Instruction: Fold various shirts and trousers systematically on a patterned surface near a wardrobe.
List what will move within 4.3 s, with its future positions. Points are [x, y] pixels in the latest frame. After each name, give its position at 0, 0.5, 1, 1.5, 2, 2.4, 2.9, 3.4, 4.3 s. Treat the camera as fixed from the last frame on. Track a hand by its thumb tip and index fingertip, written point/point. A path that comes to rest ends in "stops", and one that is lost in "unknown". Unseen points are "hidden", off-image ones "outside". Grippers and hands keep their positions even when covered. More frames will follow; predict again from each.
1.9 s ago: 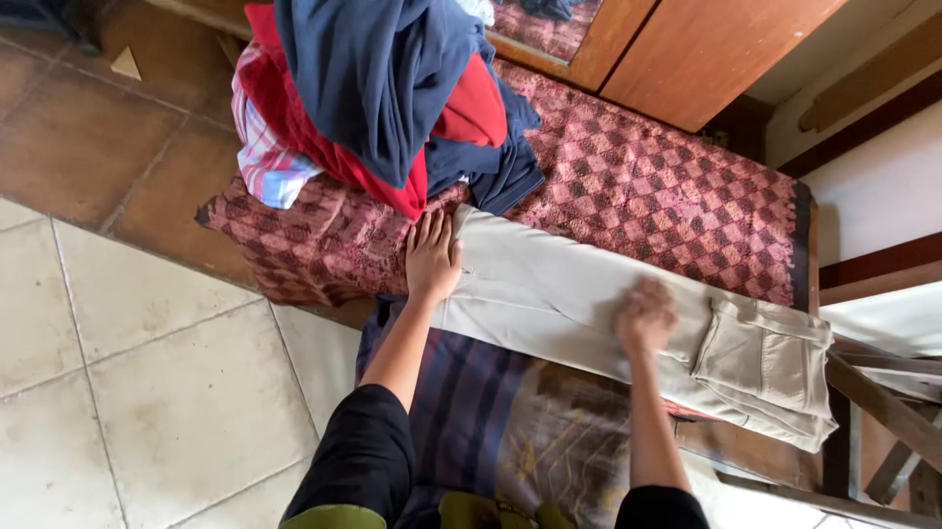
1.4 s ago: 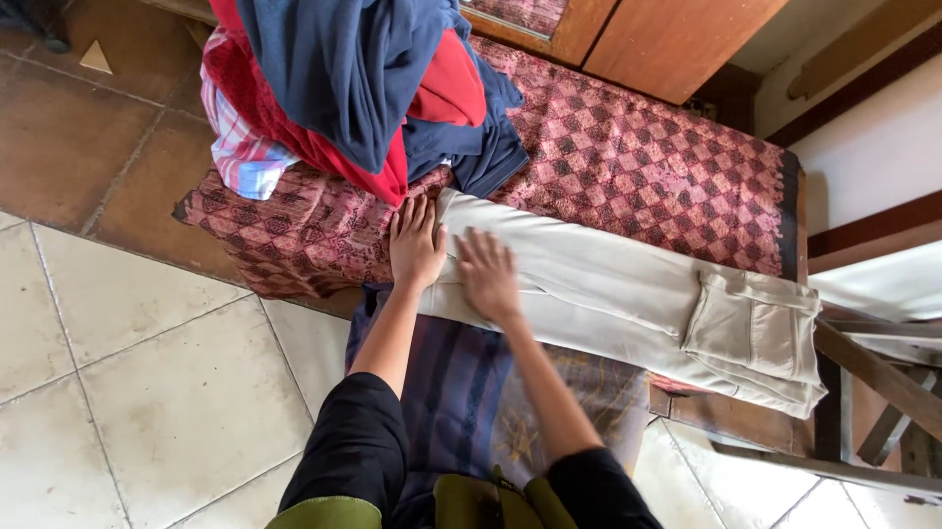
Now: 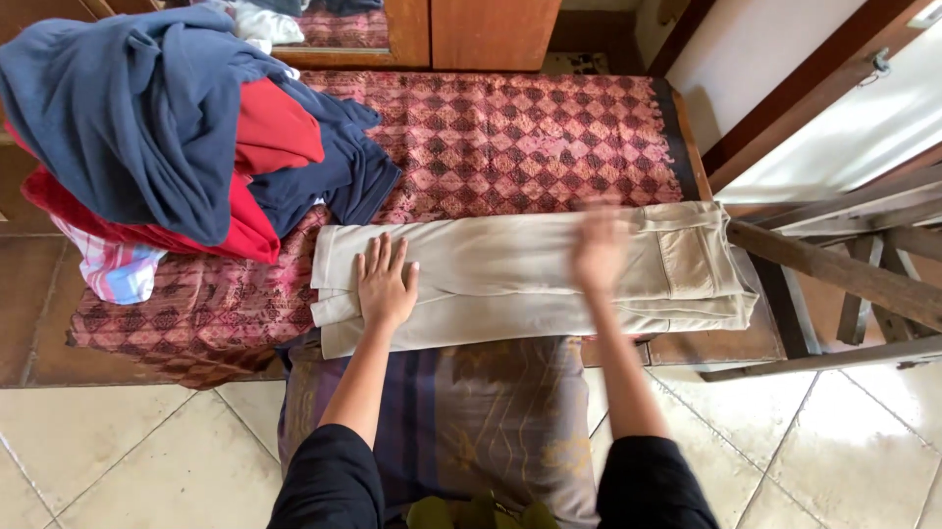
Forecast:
beige trousers: [530, 279] [530, 279] [545, 274] [554, 282] [600, 279] [668, 252] [657, 257] [644, 210] [509, 256]
left hand: [416, 265]/[402, 236] [360, 305]/[332, 278] [370, 316]/[349, 322] [390, 294]/[376, 256] [480, 280]/[483, 250] [572, 267]/[544, 255] [595, 254]/[575, 236] [556, 182]/[550, 149] [447, 240]/[437, 218]
right hand: [582, 231]/[592, 203] [691, 283]/[713, 262] [580, 282]/[591, 247] [429, 267]/[442, 233] [516, 230]/[511, 222] [770, 220]/[766, 206] [731, 258]/[742, 256] [744, 221]/[768, 209] [597, 252]/[615, 251]

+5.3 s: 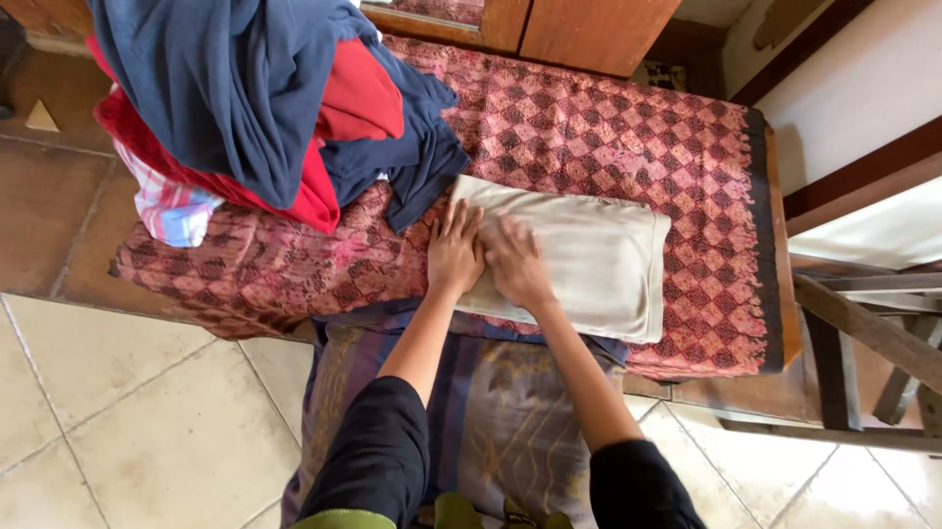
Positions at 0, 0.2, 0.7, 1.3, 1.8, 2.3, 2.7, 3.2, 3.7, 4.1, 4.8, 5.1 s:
beige trousers: [567, 260] [567, 260] [567, 260] [567, 260] [567, 260] [567, 260] [567, 260] [567, 260] [560, 265] [610, 263] [644, 269] [577, 255]
left hand: [482, 235]/[478, 206] [478, 234]/[478, 204] [478, 233]/[476, 204] [519, 227]/[519, 197] [479, 207]/[478, 178] [477, 207]/[476, 179] [476, 203]/[477, 177] [520, 264]/[519, 233] [484, 241]/[475, 241] [612, 274]/[606, 264] [515, 197]/[553, 199] [421, 178]/[461, 174]
right hand: [511, 251]/[511, 218] [589, 209]/[575, 210] [543, 226]/[548, 193] [584, 240]/[594, 215] [605, 226]/[621, 207] [628, 232]/[651, 213] [605, 271]/[611, 244] [580, 277]/[594, 251] [600, 294]/[628, 269] [616, 228]/[615, 214] [801, 258]/[795, 197] [695, 267]/[702, 258]

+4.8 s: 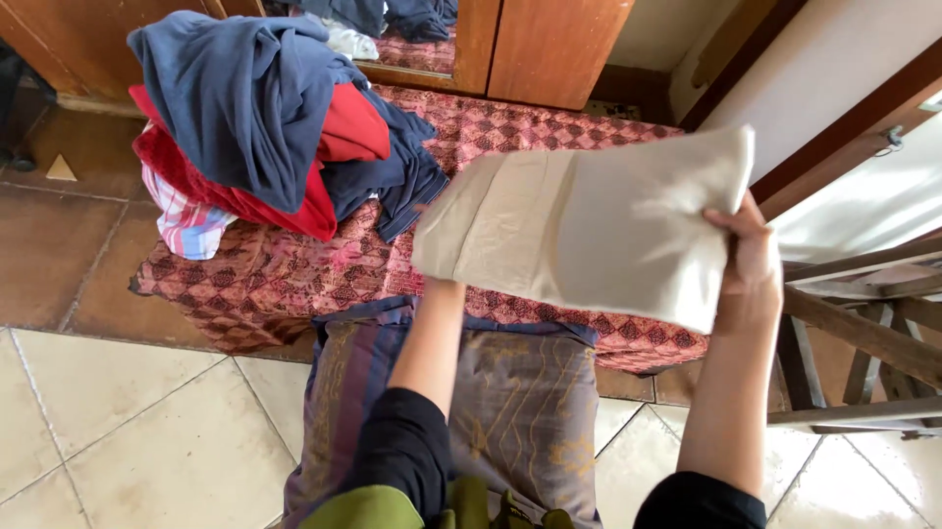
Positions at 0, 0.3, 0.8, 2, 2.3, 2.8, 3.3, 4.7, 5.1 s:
beige trousers: [586, 228] [546, 245] [523, 268] [523, 268] [523, 268] [537, 271] [541, 272] [665, 206] [660, 208]
left hand: [486, 190]/[520, 194] [409, 186]/[445, 186] [542, 259]/[541, 230] [489, 235]/[489, 211] [493, 255]/[499, 228] [468, 285]/[427, 247] [466, 277]/[450, 274] [624, 191]/[615, 201] [626, 243]/[612, 250]
right hand: [706, 214]/[698, 170] [651, 256]/[657, 250] [551, 263]/[563, 242] [572, 260]/[587, 239] [574, 281]/[580, 260] [612, 308]/[637, 289] [607, 289]/[633, 300] [675, 265]/[676, 271] [694, 255]/[715, 252]

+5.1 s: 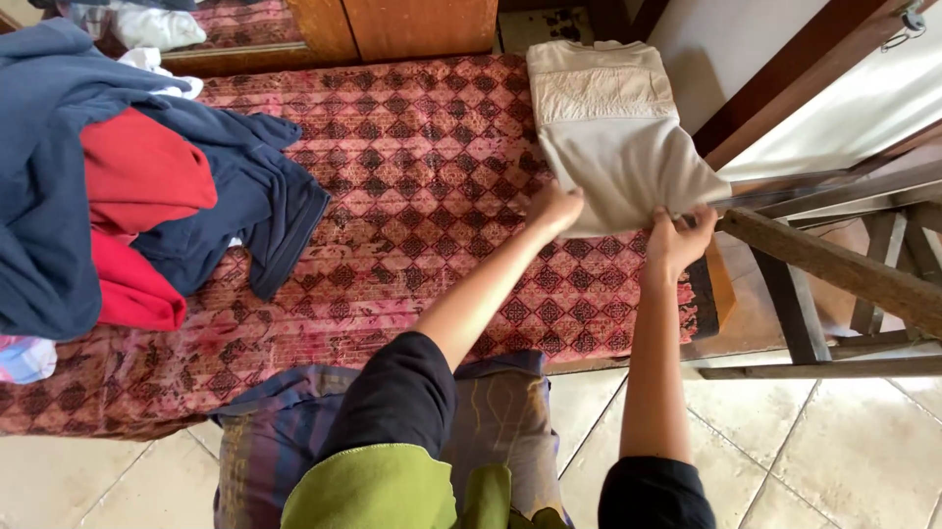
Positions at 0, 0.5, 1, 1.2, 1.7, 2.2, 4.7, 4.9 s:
pink and blue plaid shirt: [24, 359] [24, 359] [24, 359] [24, 359] outside outside [115, 262] [285, 295]
pile of blue and red clothes: [96, 184] [96, 184] [96, 184] [96, 184] [122, 152] [106, 109] [45, 169] [45, 169]
left hand: [580, 200]/[568, 209] [589, 241]/[592, 193] [444, 274]/[441, 230] [240, 290]/[162, 274] [108, 278]/[13, 264] [66, 245]/outside outside [60, 82]/[129, 96]
right hand: [659, 209]/[685, 198] [591, 203]/[608, 177] [505, 252]/[510, 207] [362, 250]/[354, 211] [57, 296]/outside [73, 211]/outside [293, 161]/[288, 142] [442, 199]/[436, 176]

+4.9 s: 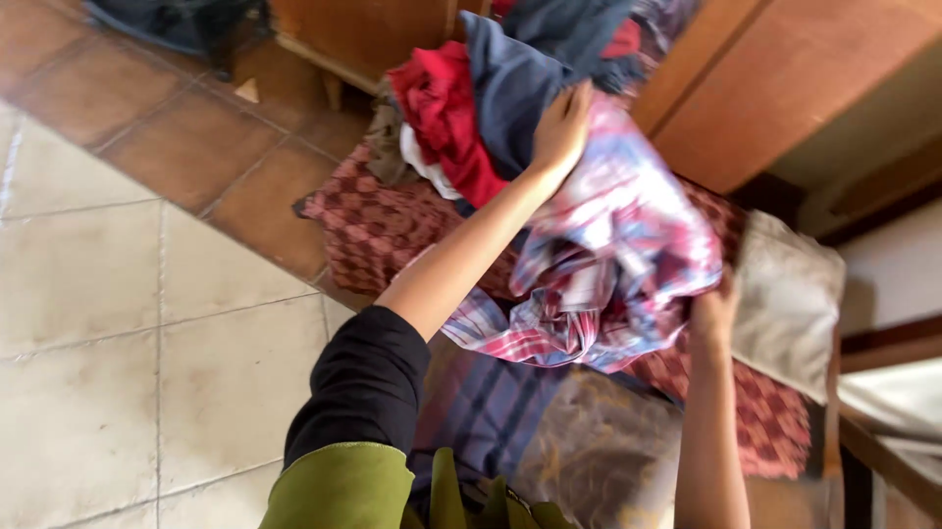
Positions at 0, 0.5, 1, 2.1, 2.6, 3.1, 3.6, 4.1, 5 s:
pink and blue plaid shirt: [603, 264] [564, 296] [563, 292] [590, 306] [638, 342] [591, 342] [626, 366] [631, 360] [620, 379]
pile of blue and red clothes: [478, 110] [478, 110] [492, 101] [532, 137] stops
left hand: [590, 87]/[591, 109] [567, 223]/[576, 195] [573, 175]/[539, 113] [576, 350]/[543, 310] [530, 292]/[523, 288] [542, 348]/[522, 325] [503, 332]/[493, 295] [470, 340]/[476, 304] [420, 297]/[414, 279]
right hand: [697, 274]/[699, 258] [588, 310]/[620, 291] [571, 317]/[609, 292] [683, 309]/[663, 309] [781, 399]/[777, 387] [626, 356]/[644, 336] [778, 442]/[822, 438] [601, 337]/[601, 309] [723, 484]/[713, 469]

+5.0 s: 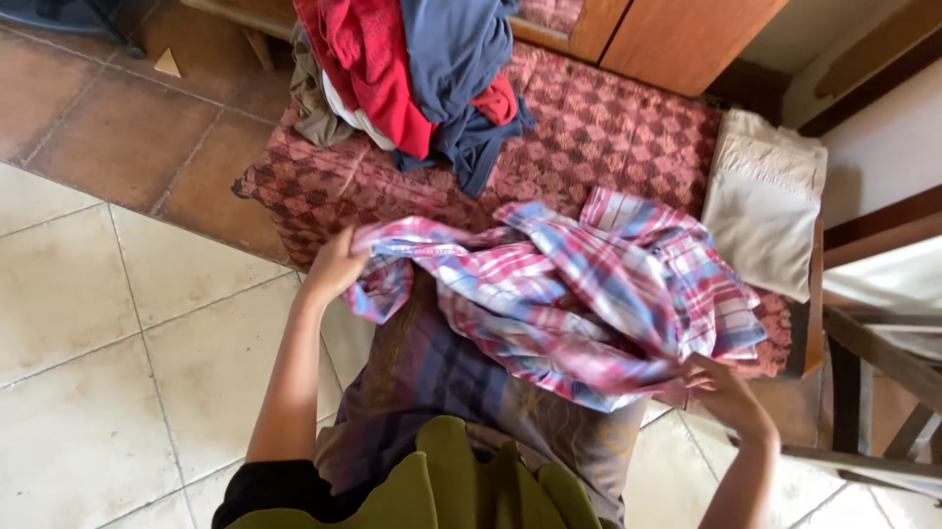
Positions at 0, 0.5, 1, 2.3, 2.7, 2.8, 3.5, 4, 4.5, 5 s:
pink and blue plaid shirt: [581, 301] [587, 295] [575, 163] [638, 227] [598, 185] [594, 229] [594, 212] [614, 196] [725, 284] [781, 317]
left hand: [374, 257]/[367, 240] [444, 241]/[444, 227] outside [473, 198]/[483, 173] [427, 87]/[432, 71] [493, 185]/[495, 168] [475, 100]/[484, 91] outside [751, 247]/[724, 260] [547, 212]/[604, 218]
right hand: [697, 380]/[687, 368] [644, 290]/[664, 268] outside [876, 194]/[883, 198] [863, 211]/[857, 221] [800, 203]/[798, 208] [804, 215]/[804, 218] [780, 237]/[772, 239] [920, 352]/[886, 322] outside

